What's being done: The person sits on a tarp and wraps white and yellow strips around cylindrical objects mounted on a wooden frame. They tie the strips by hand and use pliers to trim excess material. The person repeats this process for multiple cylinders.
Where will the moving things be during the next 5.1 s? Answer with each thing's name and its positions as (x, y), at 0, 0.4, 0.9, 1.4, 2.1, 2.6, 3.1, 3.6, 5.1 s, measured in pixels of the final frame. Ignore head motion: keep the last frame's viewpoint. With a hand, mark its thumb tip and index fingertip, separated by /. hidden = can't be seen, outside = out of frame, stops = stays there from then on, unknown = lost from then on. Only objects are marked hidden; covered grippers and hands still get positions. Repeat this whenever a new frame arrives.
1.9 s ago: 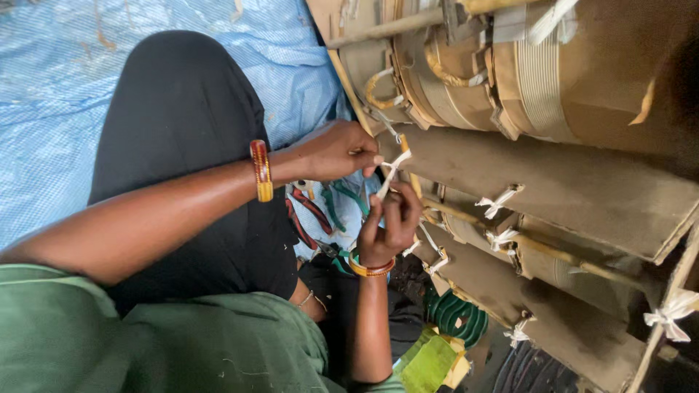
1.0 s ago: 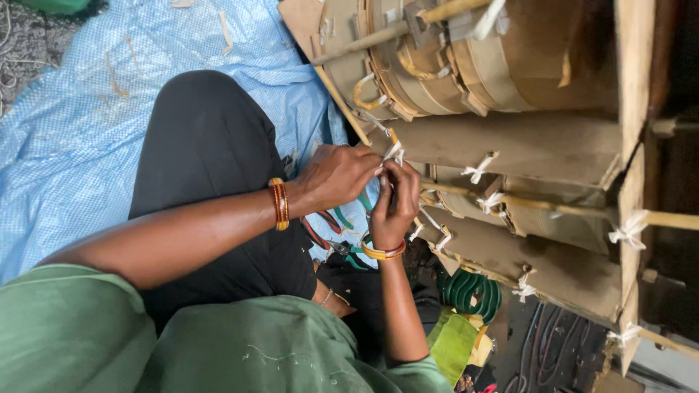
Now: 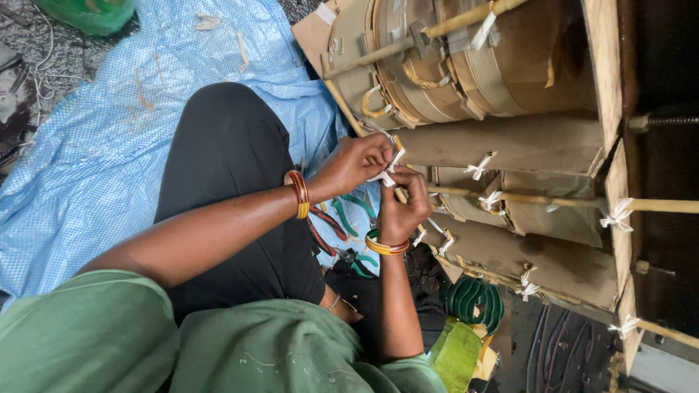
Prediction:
white cloth strip: (387, 175) (387, 173) (380, 184) (379, 175) (350, 193) (354, 160) (353, 171) (342, 184) (328, 132)
green-handled cutting pliers: (352, 212) (352, 212) (352, 212) (352, 212) (352, 212) (352, 212) (371, 212) (377, 201) (350, 240)
left hand: (383, 167)/(385, 157) (382, 168)/(398, 160) (356, 160)/(373, 146) (384, 175)/(370, 183) (364, 181)/(352, 177) (352, 164)/(352, 156) (350, 164)/(350, 167) (349, 178)/(348, 188) (344, 160)/(343, 159)
right hand: (386, 178)/(391, 179) (383, 173)/(387, 172) (382, 197)/(387, 188) (355, 205)/(351, 198) (329, 231)/(335, 224) (319, 216)/(335, 192) (336, 208)/(341, 203) (344, 196)/(353, 185) (329, 137)/(325, 123)

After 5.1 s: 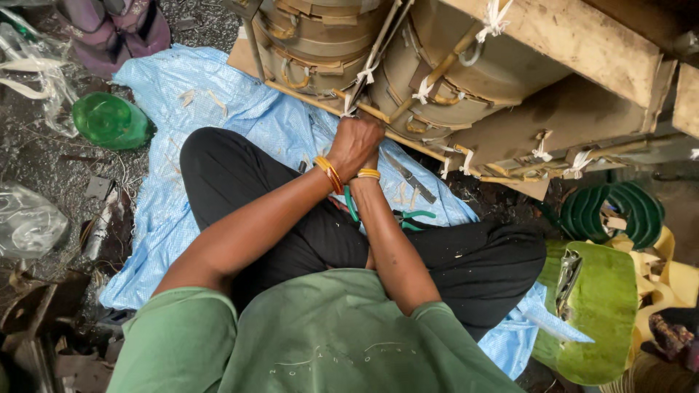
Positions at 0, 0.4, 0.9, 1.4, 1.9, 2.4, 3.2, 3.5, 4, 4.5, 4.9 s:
white cloth strip: (348, 111) (345, 126) (352, 121) (340, 132) (340, 133) (358, 135) (359, 151) (364, 134) (364, 136) (366, 135) (367, 143)
left hand: (375, 129)/(374, 128) (343, 147)/(337, 150) (338, 111)/(338, 97) (325, 128)/(323, 120) (328, 145)/(329, 143) (352, 148)/(353, 141) (363, 134)/(370, 139) (366, 135)/(361, 139) (363, 145)/(354, 151) (347, 120)/(344, 125) (359, 137)/(357, 152)
right hand: (351, 115)/(344, 105) (347, 121)/(337, 119) (338, 107)/(325, 99) (325, 125)/(315, 118) (354, 128)/(353, 121) (357, 147)/(357, 131) (364, 159)/(361, 151) (365, 147)/(355, 148) (369, 140)/(364, 146) (394, 143)/(391, 153) (382, 159)/(379, 156)

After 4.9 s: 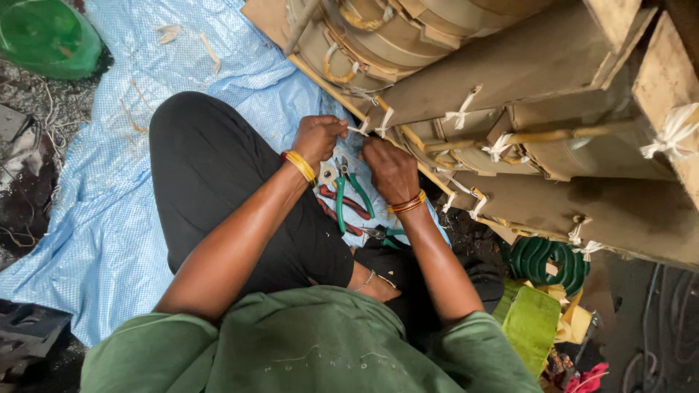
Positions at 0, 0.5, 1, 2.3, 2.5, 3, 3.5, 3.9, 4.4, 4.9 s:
white cloth strip: (357, 131) (372, 134) (371, 153) (378, 138) (376, 133) (375, 137) (355, 132) (352, 118) (348, 143) (347, 160)
green-handled cutting pliers: (347, 190) (347, 190) (347, 190) (347, 190) (347, 190) (347, 190) (347, 190) (358, 189) (385, 164) (381, 168)
left hand: (348, 121)/(343, 136) (363, 144)/(364, 143) (367, 123)/(371, 122) (350, 122)/(352, 113) (369, 117)/(369, 122) (371, 137)/(369, 144) (358, 128)/(347, 121) (350, 121)/(349, 116) (359, 128)/(360, 138) (361, 143)/(361, 150)
right hand: (370, 153)/(369, 150) (381, 153)/(373, 134) (386, 146)/(380, 136) (376, 161)/(379, 155) (358, 176)/(353, 164) (355, 173)/(360, 159) (345, 193)/(368, 173) (343, 191)/(349, 173) (365, 163)/(369, 143) (371, 174)/(375, 154)

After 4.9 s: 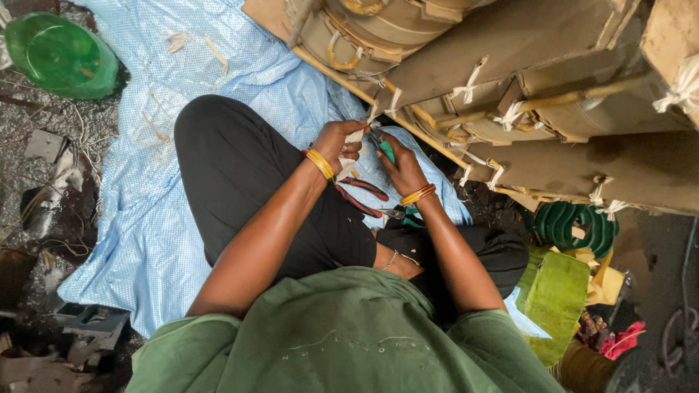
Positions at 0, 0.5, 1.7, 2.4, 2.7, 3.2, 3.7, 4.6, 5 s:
white cloth strip: (352, 142) (350, 148) outside outside outside outside (332, 0) outside outside
green-handled cutting pliers: (383, 145) (381, 139) (357, 168) stops
left hand: (364, 123)/(365, 130) (361, 120)/(357, 124) outside (320, 39)/(307, 33) outside outside outside outside outside
right hand: (378, 154)/(379, 133) (370, 146)/(375, 134) outside (336, 1)/outside outside outside (336, 11)/(343, 18) outside outside/(400, 4)

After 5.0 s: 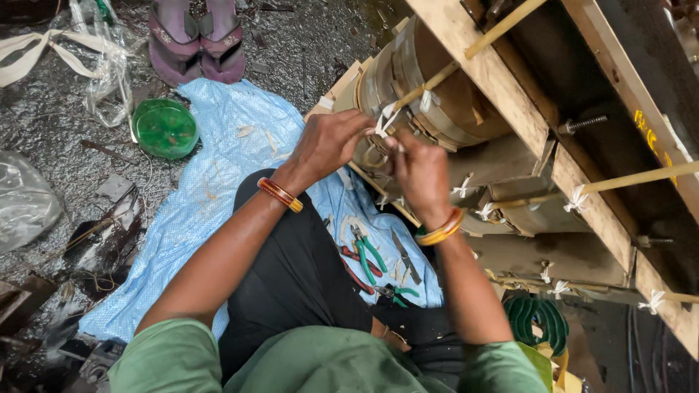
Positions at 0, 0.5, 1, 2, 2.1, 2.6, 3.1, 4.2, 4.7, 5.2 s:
white cloth strip: (382, 123) (363, 129) (356, 145) (376, 121) (354, 158) (374, 149) (363, 145) (328, 118) (343, 129) (338, 134)
green-handled cutting pliers: (364, 249) (364, 249) (364, 249) (364, 249) (364, 249) (364, 249) (364, 249) (345, 243) (363, 151) (366, 143)
left hand: (362, 131)/(364, 126) (350, 141)/(361, 128) (350, 149)/(355, 140) (351, 141)/(374, 117) (358, 132)/(371, 114) (343, 127)/(336, 124) (342, 162)/(337, 157) (339, 119)/(341, 120) (344, 119)/(347, 134) (346, 120)/(340, 130)
right hand: (394, 137)/(399, 143) (379, 148)/(376, 139) (382, 152)/(375, 128) (366, 147)/(358, 133) (368, 145)/(362, 133) (406, 159)/(404, 149) (364, 189)/(364, 186) (342, 247)/(349, 239) (354, 168)/(350, 159) (352, 147)/(363, 144)

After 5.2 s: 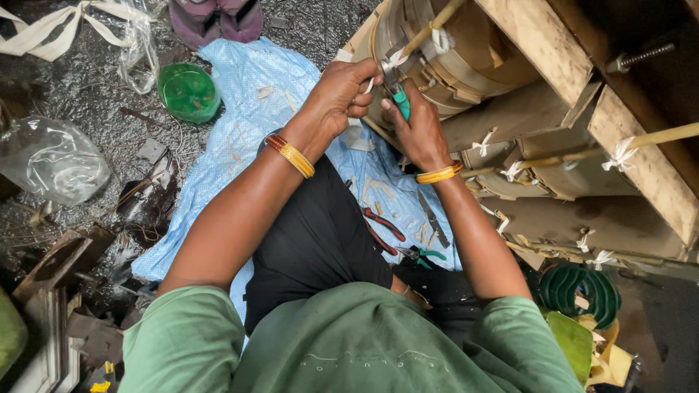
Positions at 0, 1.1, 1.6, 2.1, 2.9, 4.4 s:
white cloth strip: (368, 87) (451, 34) (411, 114) (460, 35) (441, 11) outside
green-handled cutting pliers: (398, 96) (401, 221) stops
left hand: (376, 71)/(370, 83) outside outside outside outside outside/(402, 13)
right hand: (384, 102)/(397, 98) (454, 87)/(451, 79) outside outside (424, 3)/(417, 13) (432, 16)/(421, 21)

